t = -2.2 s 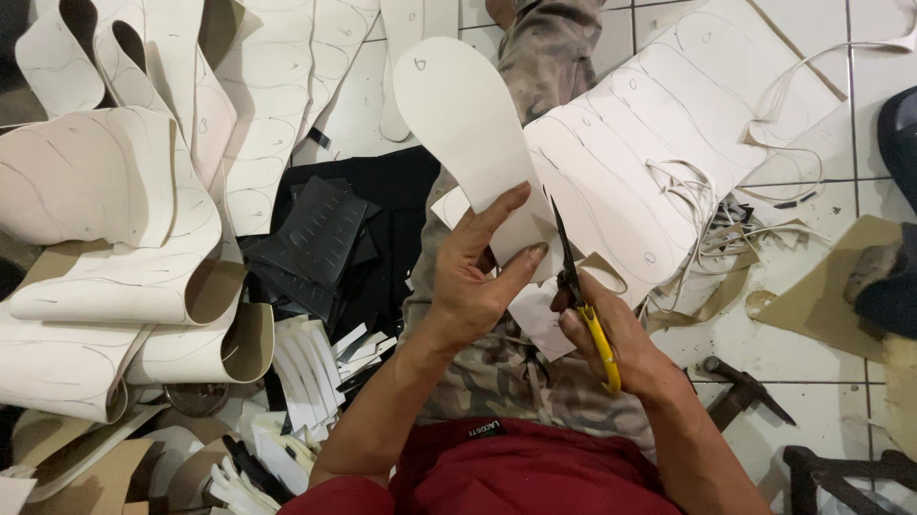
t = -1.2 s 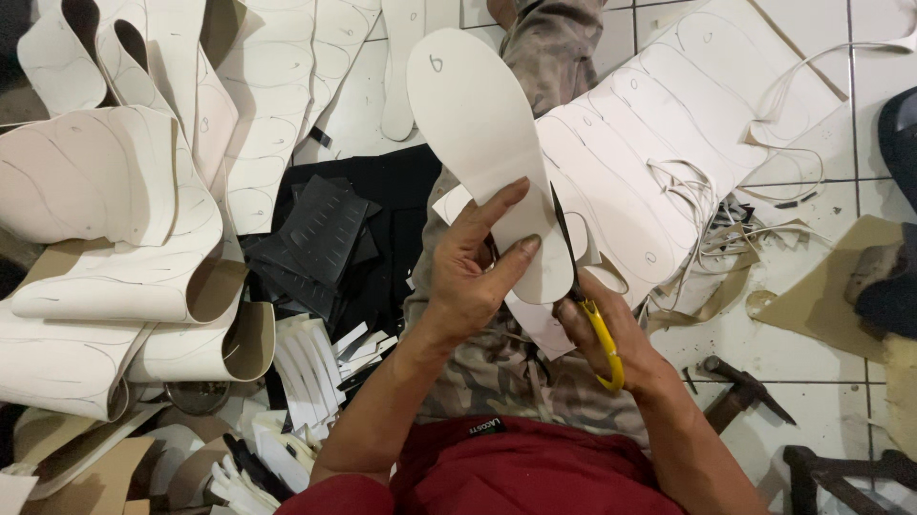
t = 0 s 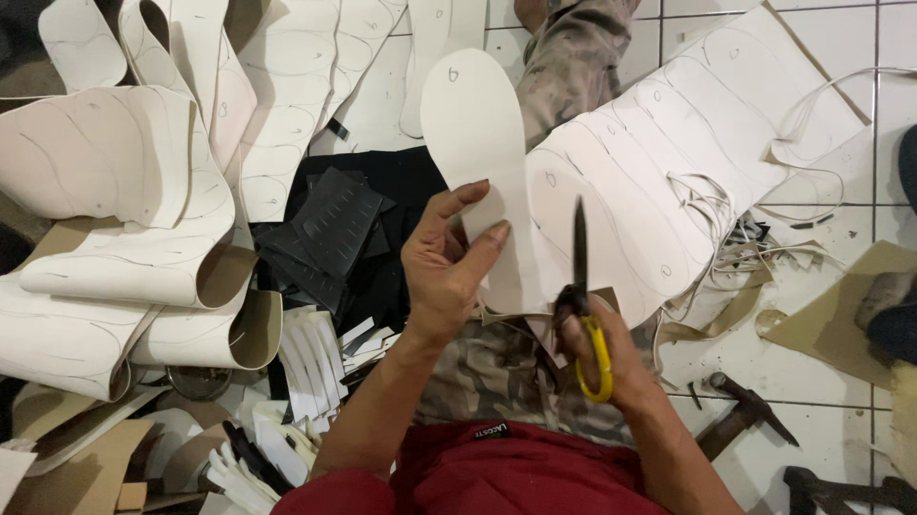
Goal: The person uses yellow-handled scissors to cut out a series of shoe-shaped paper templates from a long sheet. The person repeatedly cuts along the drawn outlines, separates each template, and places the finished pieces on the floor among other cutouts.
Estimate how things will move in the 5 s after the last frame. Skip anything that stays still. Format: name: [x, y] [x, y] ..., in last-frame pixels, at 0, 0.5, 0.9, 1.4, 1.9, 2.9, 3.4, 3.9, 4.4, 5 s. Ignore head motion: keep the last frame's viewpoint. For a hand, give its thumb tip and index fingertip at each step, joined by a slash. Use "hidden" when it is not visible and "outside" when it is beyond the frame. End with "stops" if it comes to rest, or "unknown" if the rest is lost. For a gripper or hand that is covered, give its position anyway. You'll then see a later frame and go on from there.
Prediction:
yellow-handled scissors: [580, 300] [576, 311] [580, 311] [643, 282] [647, 278] [600, 348] [916, 346] [792, 265] [627, 383] [580, 357]
white insole cutout marked 6: [483, 179] [503, 181] [512, 181] [389, 90] [465, 52] stops
long white sheet with drawn outlines: [685, 157] [685, 157] [685, 157] [685, 157] [685, 157] [685, 157] [685, 157] [669, 164] [626, 143] [625, 159]
thin white offcut strip: [542, 332] [542, 332] [542, 332] [542, 332] [542, 332] [582, 325] [695, 287] [885, 224] stops
left hand: [502, 228]/[476, 182] [531, 242]/[506, 201] [542, 242]/[517, 198] [416, 169]/[336, 115] [453, 182]/[441, 176] [559, 352]/[595, 392] [521, 325]/[499, 329] [567, 278]/[563, 231] [512, 227]/[488, 177] [535, 269]/[520, 222]
right hand: [563, 320]/[554, 329] [563, 323]/[546, 325] [569, 319]/[549, 315] [624, 288]/[604, 311] [640, 287]/[608, 305] [572, 437]/[576, 443] [912, 313]/outside [763, 281]/[769, 270] [621, 399]/[593, 400] [585, 372]/[555, 386]

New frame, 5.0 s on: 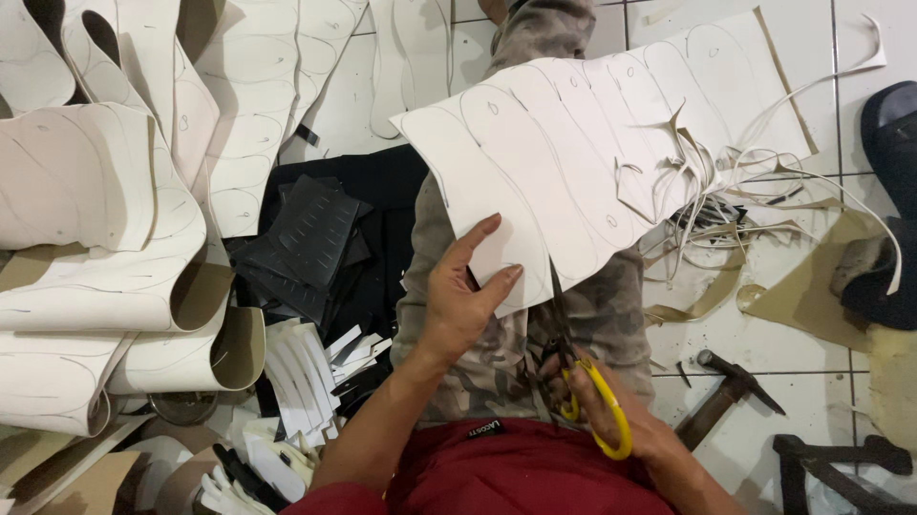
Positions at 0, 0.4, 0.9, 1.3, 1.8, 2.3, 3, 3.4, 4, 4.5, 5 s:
yellow-handled scissors: [566, 351] [566, 353] [564, 343] [557, 335] [549, 321] [545, 316] [528, 302] [519, 287] [520, 277] [513, 275] [534, 323]
long white sheet with drawn outlines: [595, 150] [595, 150] [590, 162] [587, 165] [574, 174] [568, 170] [565, 175] [577, 178] [588, 180] [613, 178] [613, 178]
white insole cutout with pencil outline: hidden hidden hidden hidden hidden hidden hidden hidden hidden [444, 292] [418, 314]
left hand: [515, 267]/[496, 220] [517, 271]/[497, 226] [509, 275]/[491, 227] [500, 276]/[482, 229] [495, 295]/[468, 240] [463, 255]/[434, 207] [451, 255]/[429, 213] [470, 271]/[434, 216] [479, 283]/[447, 219] [455, 297]/[352, 232] [428, 384]/[476, 332]
right hand: [572, 366]/[544, 381] [562, 361]/[556, 394] [559, 357]/[551, 378] [554, 347]/[565, 380] [559, 332]/[546, 367] [545, 335]/[565, 369] [531, 309]/[554, 346] [518, 298]/[532, 332] [506, 282]/[509, 326] [523, 286]/[520, 314] [519, 354]/[511, 351]

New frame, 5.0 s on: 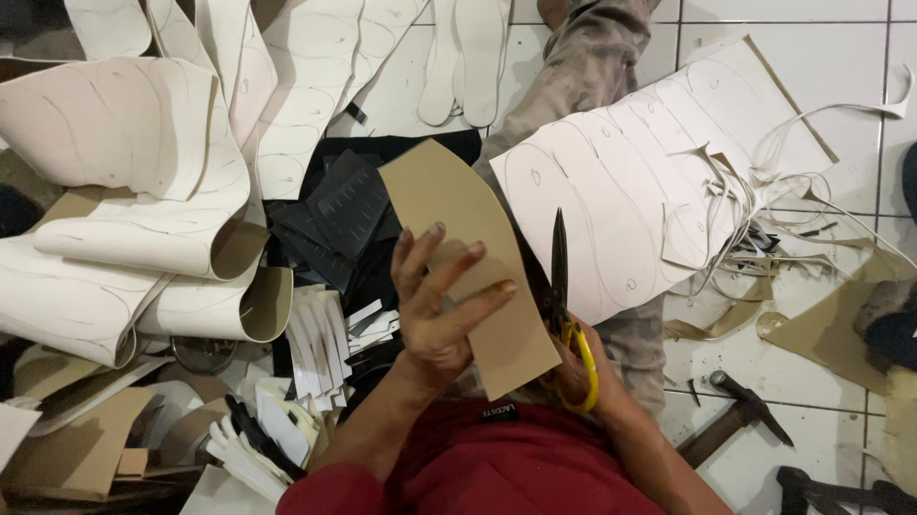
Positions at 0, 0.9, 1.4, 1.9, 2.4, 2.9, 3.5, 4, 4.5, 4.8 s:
yellow-handled scissors: [560, 312] [601, 298] [602, 294] [573, 324] [581, 321] [582, 320] [586, 316] stops
white insole cutout with pencil outline: [470, 265] [484, 239] [504, 177] [476, 166] [482, 174] [480, 170] [494, 176] [505, 182] [507, 185] [510, 189]
left hand: [473, 327]/[520, 290] [489, 227]/[475, 192] [554, 251]/[546, 207] [528, 229]/[493, 171] [536, 235]/[501, 177] [540, 243]/[513, 186] [554, 259]/[529, 195] [545, 254]/[532, 193] [544, 257]/[533, 193] [536, 252]/[530, 195]
right hand: [542, 339]/[534, 336] [574, 331]/[577, 305] [564, 317]/[572, 298] [569, 351]/[552, 341] [572, 336]/[564, 351] [566, 337]/[564, 346] [584, 324]/[574, 344] [578, 324]/[569, 326] [584, 324]/[578, 339] [584, 331]/[588, 340]

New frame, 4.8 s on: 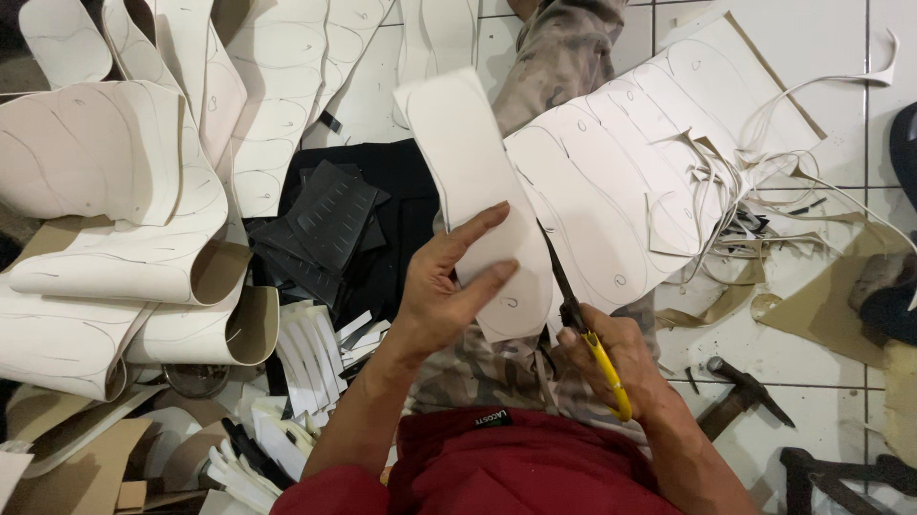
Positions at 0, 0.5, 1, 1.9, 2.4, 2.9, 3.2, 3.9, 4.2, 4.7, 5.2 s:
yellow-handled scissors: [576, 315] [579, 314] [580, 331] [582, 336] [582, 307] [585, 297] [586, 300] [597, 295] [603, 301] [615, 306] [630, 283]
white insole cutout with pencil outline: [480, 203] [498, 234] [496, 254] [517, 278] [538, 299] [539, 308] [532, 307] [523, 314] [507, 322] [492, 327] [492, 315]
left hand: [512, 267]/[501, 209] [517, 267]/[503, 199] [499, 246]/[484, 185] [506, 251]/[487, 183] [535, 277]/[521, 208] [546, 288]/[541, 226] [542, 293]/[539, 234] [538, 303]/[555, 250] [525, 300]/[551, 248] [514, 305]/[549, 253] [514, 303]/[532, 194]
right hand: [573, 335]/[578, 344] [564, 332]/[565, 324] [556, 343]/[562, 343] [548, 362]/[546, 333] [546, 331]/[546, 319] [564, 321]/[568, 282] [580, 314]/[571, 322] [590, 314]/[582, 323] [593, 320]/[591, 328] [615, 329]/[625, 339] [621, 300]/[610, 331]

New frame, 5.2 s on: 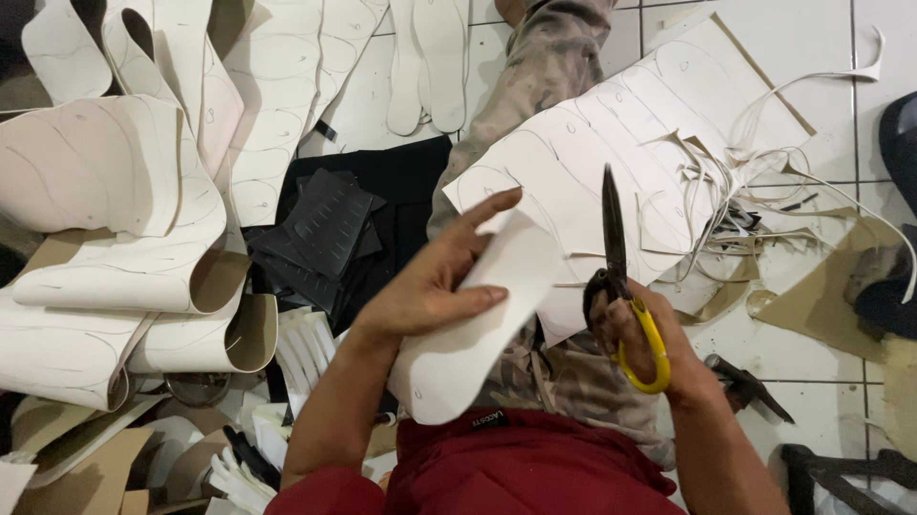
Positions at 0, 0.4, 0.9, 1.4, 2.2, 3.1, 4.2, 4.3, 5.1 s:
yellow-handled scissors: [619, 282] [679, 253] [571, 292] [572, 299] [581, 300] [570, 288] [589, 298] [588, 301] [572, 313]
white insole cutout with pencil outline: [480, 315] [501, 294] [439, 264] [452, 263] [445, 254] [457, 188] [472, 178] [469, 174] [454, 152]
left hand: [500, 303]/[516, 196] [518, 276]/[545, 250] [533, 265]/[535, 230] [551, 257]/[545, 235] [517, 252]/[529, 225] [538, 245]/[512, 223] [528, 253]/[506, 190] [525, 256]/[505, 191] [495, 234]/[475, 162]
right hand: [610, 299]/[601, 330] [623, 263]/[614, 266] [560, 308]/[532, 286] [568, 317]/[544, 314] [572, 312]/[561, 328] [565, 309]/[542, 301] [584, 317]/[578, 328] [585, 321]/[585, 329] [564, 343]/[573, 341]

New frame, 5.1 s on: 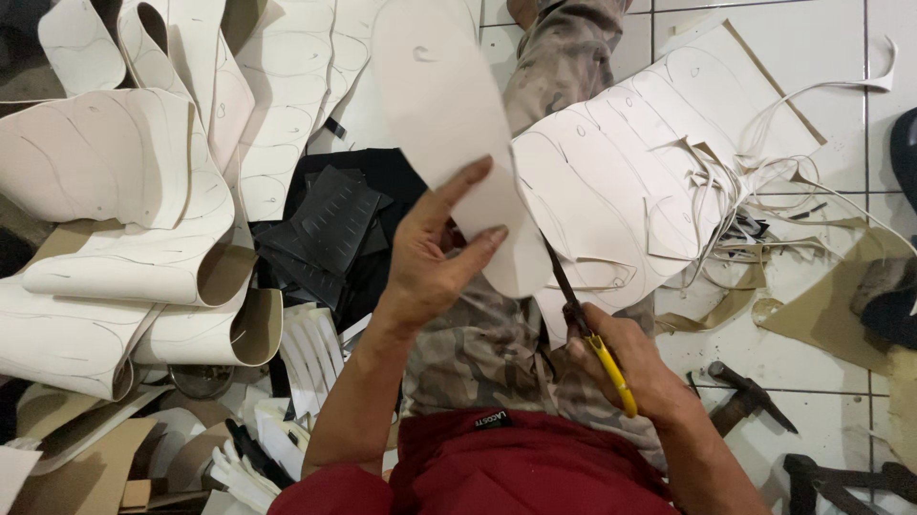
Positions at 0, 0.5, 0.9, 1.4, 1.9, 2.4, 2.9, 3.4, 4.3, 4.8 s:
yellow-handled scissors: [577, 315] [582, 312] [581, 316] [597, 329] [606, 352] [589, 286] [586, 302] [599, 295] [602, 292] [610, 285]
white insole cutout with pencil outline: [466, 150] [498, 167] [496, 182] [524, 203] [520, 212] [549, 243] [535, 246] [555, 274] [547, 289] [547, 301]
left hand: [504, 233]/[486, 161] [526, 256]/[515, 188] [513, 232]/[498, 162] [544, 253]/[529, 180] [521, 231]/[516, 182] [554, 253]/[537, 188] [527, 244]/[522, 191] [551, 267]/[550, 209] [553, 275]/[554, 223] [557, 286]/[569, 238]
right hand: [569, 345]/[577, 342] [573, 329]/[576, 337] [567, 337]/[564, 338] [568, 335]/[567, 331] [580, 339]/[566, 325] [573, 342]/[558, 297] [572, 334]/[560, 311] [591, 296]/[568, 294] [600, 300]/[584, 315] [588, 300]/[585, 256]

